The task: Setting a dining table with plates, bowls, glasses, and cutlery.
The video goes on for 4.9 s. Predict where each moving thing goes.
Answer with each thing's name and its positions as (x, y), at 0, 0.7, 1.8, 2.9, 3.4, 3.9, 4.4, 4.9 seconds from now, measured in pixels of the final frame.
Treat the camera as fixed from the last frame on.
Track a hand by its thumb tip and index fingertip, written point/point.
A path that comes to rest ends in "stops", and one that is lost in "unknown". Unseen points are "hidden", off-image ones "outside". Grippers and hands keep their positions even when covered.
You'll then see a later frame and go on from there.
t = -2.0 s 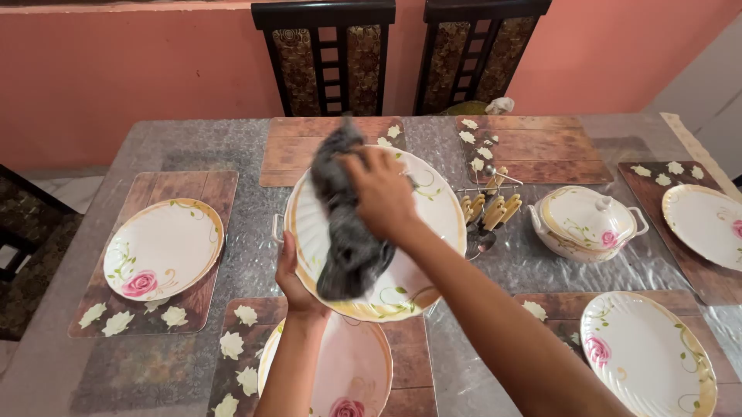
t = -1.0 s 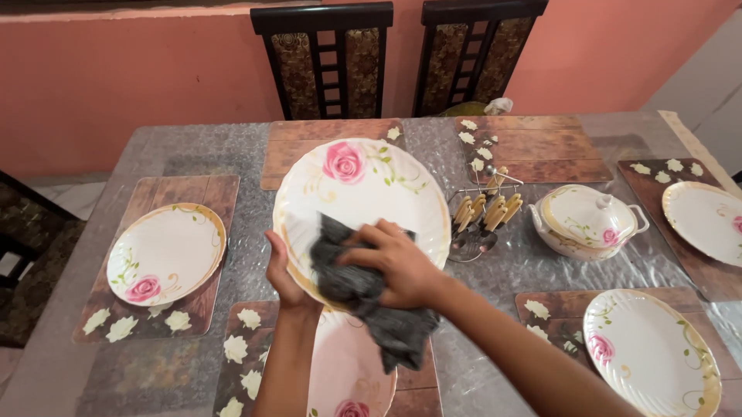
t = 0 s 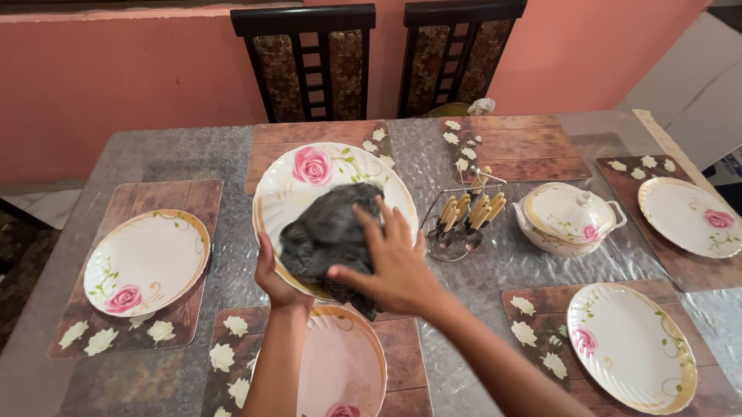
white plate with pink rose and gold rim: (335, 222) (331, 222) (334, 191) (313, 192) (334, 209) (360, 214) (350, 205) (332, 204)
dark grey cloth: (330, 241) (368, 221) (317, 251) (370, 184) (339, 149) (315, 203) (330, 236) (369, 235)
left hand: (256, 233)/(287, 207) (278, 243)/(287, 217) (251, 217)/(274, 204) (228, 218)/(256, 197) (249, 225)/(273, 211) (274, 225)/(302, 213) (271, 224)/(291, 214) (252, 231)/(273, 219)
right hand: (335, 270)/(367, 204) (369, 242)/(380, 195) (334, 282)/(322, 252) (390, 212)/(390, 192) (366, 173)/(356, 152) (336, 222)/(322, 197) (343, 267)/(345, 230) (374, 257)/(386, 223)

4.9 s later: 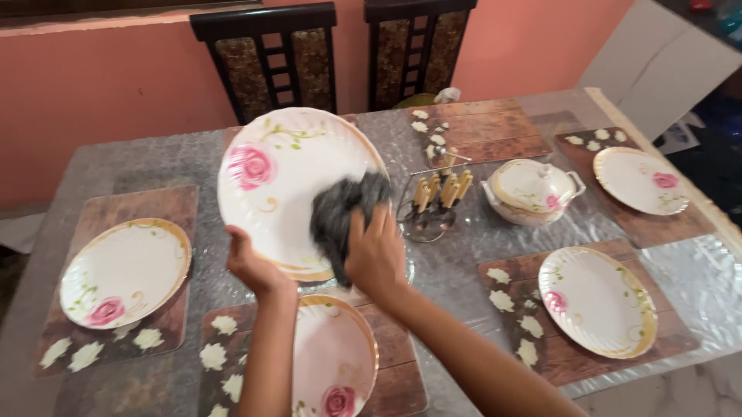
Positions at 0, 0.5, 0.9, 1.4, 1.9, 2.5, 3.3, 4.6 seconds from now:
white plate with pink rose and gold rim: (306, 195) (316, 206) (324, 214) (316, 214) (307, 211) (331, 219) (328, 226) (296, 185)
dark grey cloth: (344, 220) (355, 173) (359, 185) (367, 223) (333, 280) (321, 229) (301, 267) (423, 312)
left hand: (229, 226)/(249, 214) (238, 233)/(261, 217) (245, 232)/(271, 219) (236, 231)/(262, 225) (227, 238)/(249, 220) (250, 244)/(272, 226) (249, 255)/(278, 233) (226, 211)/(248, 197)
right hand: (350, 241)/(359, 207) (371, 201)/(373, 158) (368, 206)/(372, 166) (394, 228)/(364, 211) (349, 266)/(340, 243) (331, 239)/(351, 199) (295, 280)/(304, 246) (390, 249)/(385, 241)

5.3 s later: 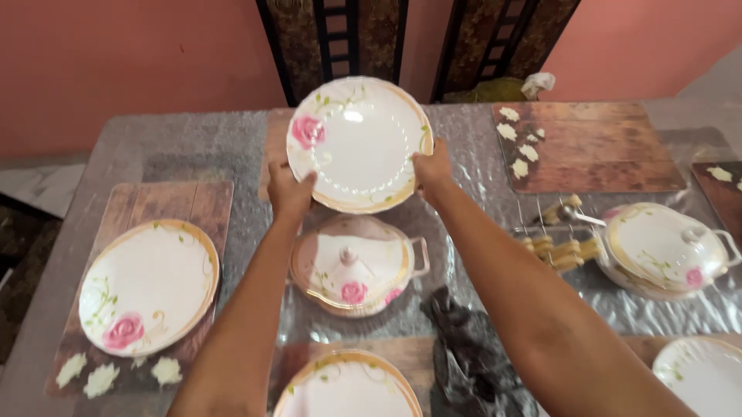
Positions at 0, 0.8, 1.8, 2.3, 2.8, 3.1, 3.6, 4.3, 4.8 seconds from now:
left hand: (313, 175)/(290, 164) (318, 172)/(310, 161) (322, 169)/(313, 164) (307, 190)/(290, 171) (479, 283)/(468, 251) (655, 331)/(652, 302) outside outside outside
right hand: (413, 155)/(423, 143) (400, 160)/(411, 152) (390, 162)/(415, 139) (405, 178)/(411, 169) (535, 290)/(524, 280) (697, 327)/(682, 313) outside outside outside

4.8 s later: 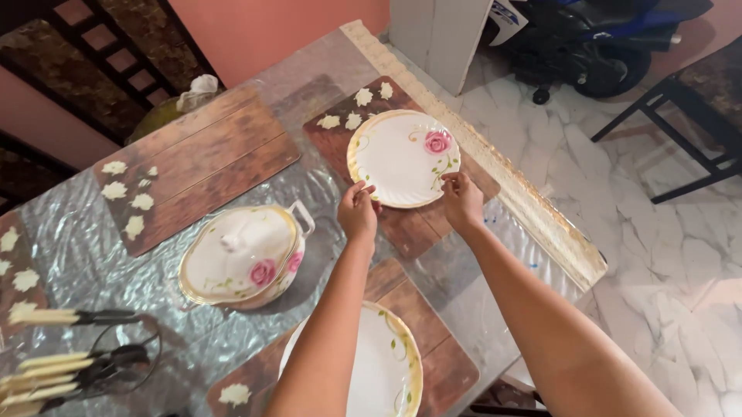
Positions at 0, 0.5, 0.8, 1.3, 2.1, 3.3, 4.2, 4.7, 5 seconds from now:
white plate with pink rose and gold rim: (403, 159) (399, 162) (399, 161) (370, 144) (201, 147) (198, 144) (203, 147) stops
left hand: (365, 191)/(367, 181) (355, 181)/(344, 170) (352, 185)/(344, 176) (326, 181)/(315, 176) (171, 196)/(154, 190) (174, 184)/(158, 182) (182, 211)/(189, 212) (166, 394)/(180, 383) outside
right hand: (447, 180)/(445, 178) (434, 177)/(461, 161) (431, 182)/(458, 170) (421, 150)/(434, 139) (261, 138)/(262, 122) (256, 140)/(258, 137) (302, 173)/(299, 170) (258, 321)/(250, 313) (202, 390)/(188, 376)

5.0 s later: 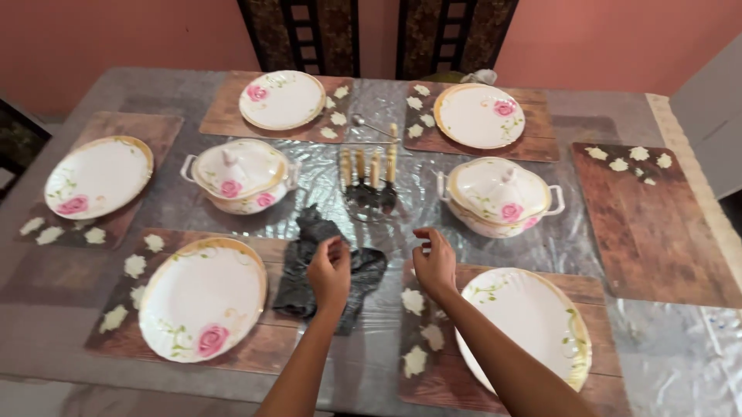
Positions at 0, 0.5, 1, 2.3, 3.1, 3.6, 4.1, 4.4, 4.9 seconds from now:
dark grey cloth: (327, 269) (344, 273) (365, 278) (378, 285) (383, 262) (397, 260) (375, 280) (377, 290) (377, 293)
left hand: (345, 244)/(338, 238) (340, 302)/(349, 276) (348, 283)/(341, 245) (325, 288)/(322, 256) (331, 286)/(324, 256) (330, 288)/(323, 258) (338, 295)/(322, 255) (340, 301)/(326, 261) (365, 308)/(354, 274)
right hand: (420, 248)/(417, 233) (394, 290)/(392, 276) (346, 279)/(378, 238) (385, 297)/(370, 274) (375, 298)/(368, 265) (387, 290)/(392, 258) (382, 300)/(370, 262) (370, 314)/(372, 276) (395, 305)/(380, 271)

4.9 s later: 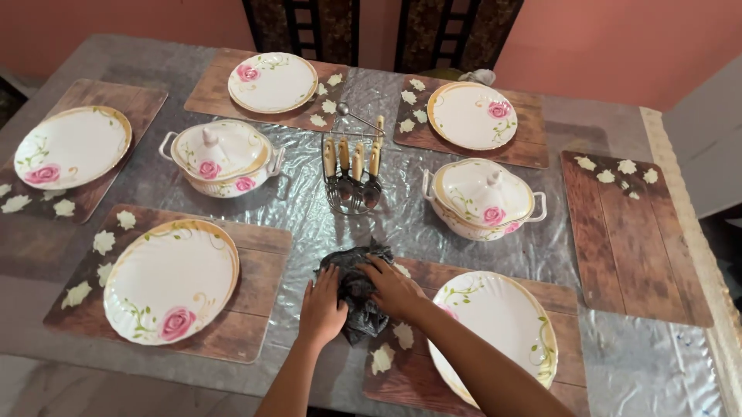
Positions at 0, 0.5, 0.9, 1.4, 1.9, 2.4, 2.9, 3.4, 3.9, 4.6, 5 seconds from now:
left hand: (342, 301)/(334, 267) (348, 304)/(337, 271) (333, 301)/(329, 285) (213, 386)/(205, 374) outside outside outside outside outside outside outside
right hand: (372, 300)/(360, 266) (385, 293)/(368, 260) (361, 292)/(344, 260) (247, 338)/(227, 338) outside outside outside outside outside outside outside

